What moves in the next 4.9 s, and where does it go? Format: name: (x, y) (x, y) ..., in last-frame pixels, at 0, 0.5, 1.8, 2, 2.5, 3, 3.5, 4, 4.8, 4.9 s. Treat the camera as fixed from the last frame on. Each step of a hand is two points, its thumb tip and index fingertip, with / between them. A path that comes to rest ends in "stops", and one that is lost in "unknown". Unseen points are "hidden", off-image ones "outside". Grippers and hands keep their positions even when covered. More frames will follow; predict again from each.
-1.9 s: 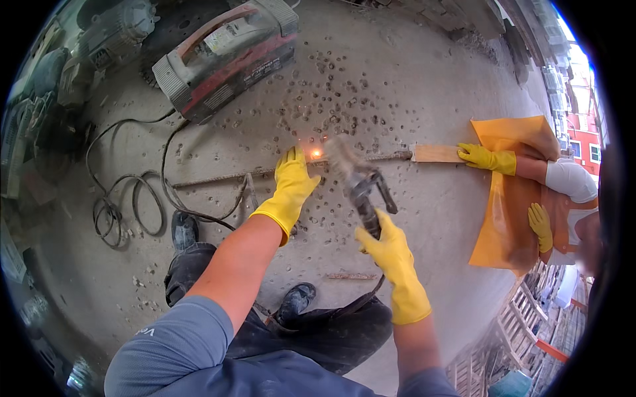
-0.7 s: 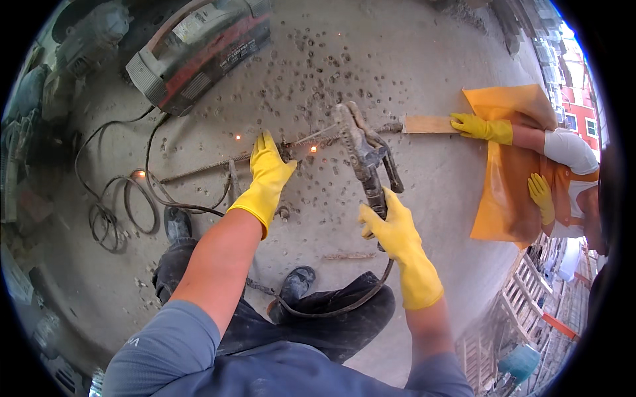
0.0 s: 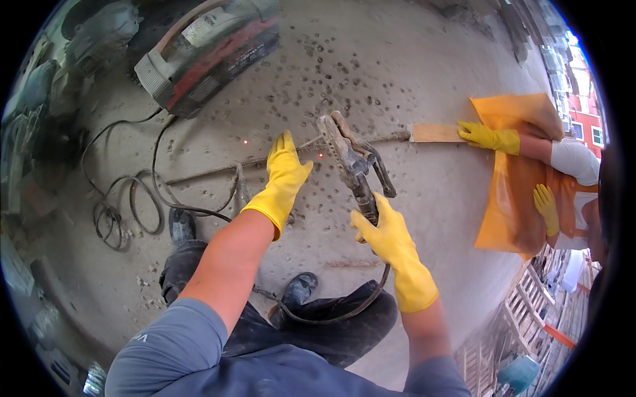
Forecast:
welding electrode holder with rod: (355, 171) (351, 169) (387, 124) (382, 110) (349, 92) (374, 103) (396, 132) (387, 131) stops
left hand: (308, 162)/(285, 131) (308, 159)/(286, 129) (312, 151)/(283, 134) (308, 142)/(270, 129) (271, 119)/(269, 119) (216, 102)/(225, 111) (172, 92)/(178, 92) (180, 97)/(187, 95) (184, 87)/(189, 96) (185, 88)/(189, 95)
right hand: (354, 214)/(365, 198) (353, 214)/(364, 194) (375, 143)/(378, 136) (375, 135)/(381, 126) (336, 113)/(348, 108) (363, 120)/(365, 117) (390, 155)/(386, 149) (380, 157)/(379, 152) stops

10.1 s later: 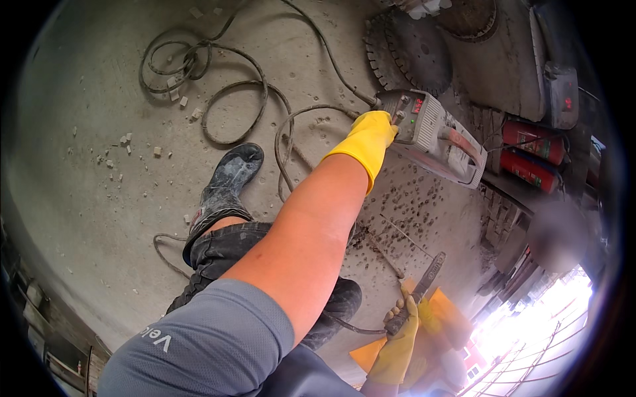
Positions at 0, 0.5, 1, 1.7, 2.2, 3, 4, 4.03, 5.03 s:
welding electrode holder with rod: (422, 288) (416, 295) (405, 302) (384, 292) (381, 289) (380, 286) (376, 293) (375, 294) (384, 290)
left hand: (396, 129)/(387, 125) (396, 135)/(386, 128) (340, 153)/(330, 142) (357, 231)/(382, 209) (354, 233)/(378, 214) (356, 233)/(379, 216) (356, 231)/(378, 214) (356, 231)/(378, 213) (351, 230)/(372, 203)
right hand: (411, 296)/(406, 288) (406, 301)/(401, 292) (384, 312)/(385, 303) (364, 304)/(362, 296) (361, 302)/(360, 293) (361, 300)/(358, 291) (365, 299)/(360, 290) (364, 299)/(359, 290) (365, 305)/(363, 295)

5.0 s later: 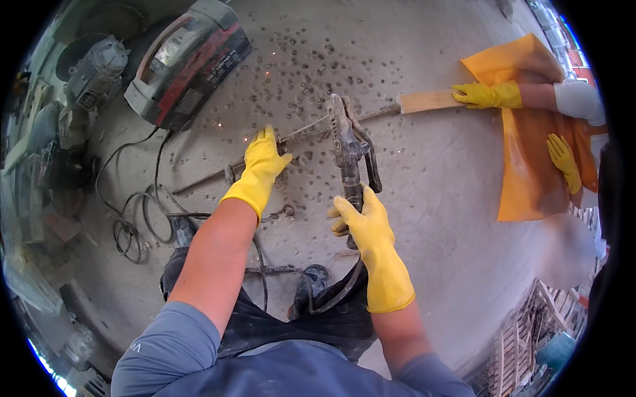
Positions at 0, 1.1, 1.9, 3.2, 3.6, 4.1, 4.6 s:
welding electrode holder with rod: (349, 157) (342, 154) (346, 156) (317, 170) (302, 182) (318, 173) (320, 145)
left hand: (288, 157)/(266, 125) (299, 152)/(283, 123) (287, 158)/(261, 127) (293, 153)/(268, 127) (289, 149)/(266, 128) (290, 158)/(263, 133) (286, 175)/(250, 146)
right hand: (338, 199)/(345, 187) (335, 200)/(344, 186) (338, 200)/(347, 184) (328, 220)/(336, 191) (324, 223)/(330, 191) (330, 221)/(337, 195) (330, 195)/(337, 175)

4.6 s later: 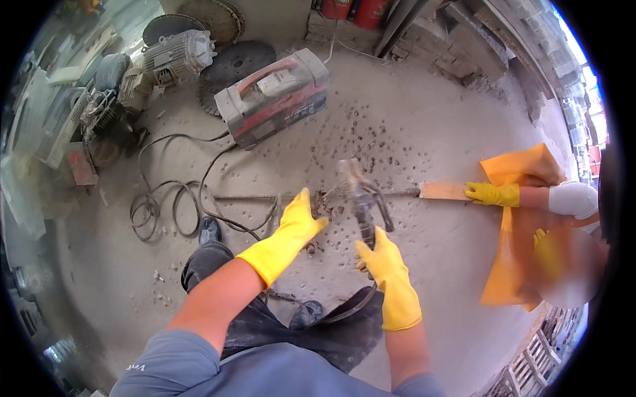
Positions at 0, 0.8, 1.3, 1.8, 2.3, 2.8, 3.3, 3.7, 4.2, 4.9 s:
welding electrode holder with rod: (362, 203) (349, 200) (350, 214) (355, 222) (352, 221) (358, 217) (350, 210) (359, 229) (377, 219) (381, 211)
left hand: (324, 217)/(302, 185) (237, 164)/(223, 149) (281, 187)/(257, 155) (316, 203)/(295, 164) (314, 207)/(291, 167) (301, 197)/(276, 160) (302, 201)/(284, 162) (324, 219)/(321, 185) (328, 220)/(324, 182) (328, 214)/(318, 179)
right hand: (359, 241)/(366, 229) (347, 243)/(361, 223) (349, 257)/(360, 246) (350, 252)/(357, 241) (346, 252)/(354, 241) (350, 255)/(362, 239) (349, 249)/(357, 241) (349, 250)/(358, 241) (363, 236)/(373, 227) (365, 230)/(371, 223)

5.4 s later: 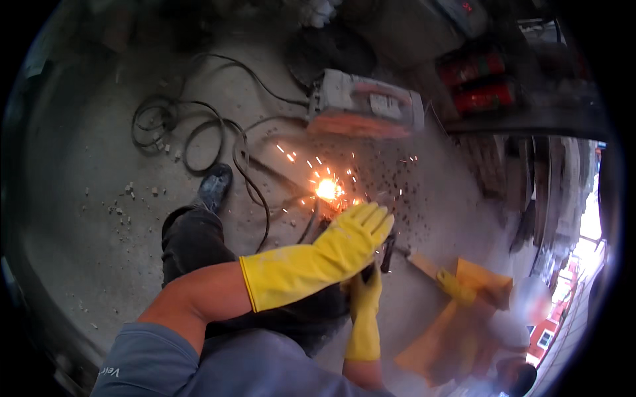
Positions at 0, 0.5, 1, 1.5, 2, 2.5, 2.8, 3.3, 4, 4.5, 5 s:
welding electrode holder with rod: (376, 263) (390, 263) (385, 257) (384, 254) (394, 264) (395, 319) (392, 346) (398, 349) (389, 333) (393, 321) (396, 322)
left hand: (376, 248)/(393, 212) (361, 205)/(369, 166) (359, 219)/(372, 183) (366, 236)/(377, 199) (369, 197)/(379, 162) (346, 231)/(365, 211) (327, 267)/(348, 243) (397, 276)/(405, 254) (391, 246)/(393, 237) stops
right hand: (357, 266)/(364, 260) (372, 273)/(372, 270) (366, 267)/(366, 265) (366, 267)/(370, 262) (382, 268)/(378, 262) (381, 316)/(379, 312) (381, 343)/(377, 339) (394, 348)/(383, 348) (383, 326)/(378, 323) (385, 318)/(380, 314) (387, 319)/(382, 316)

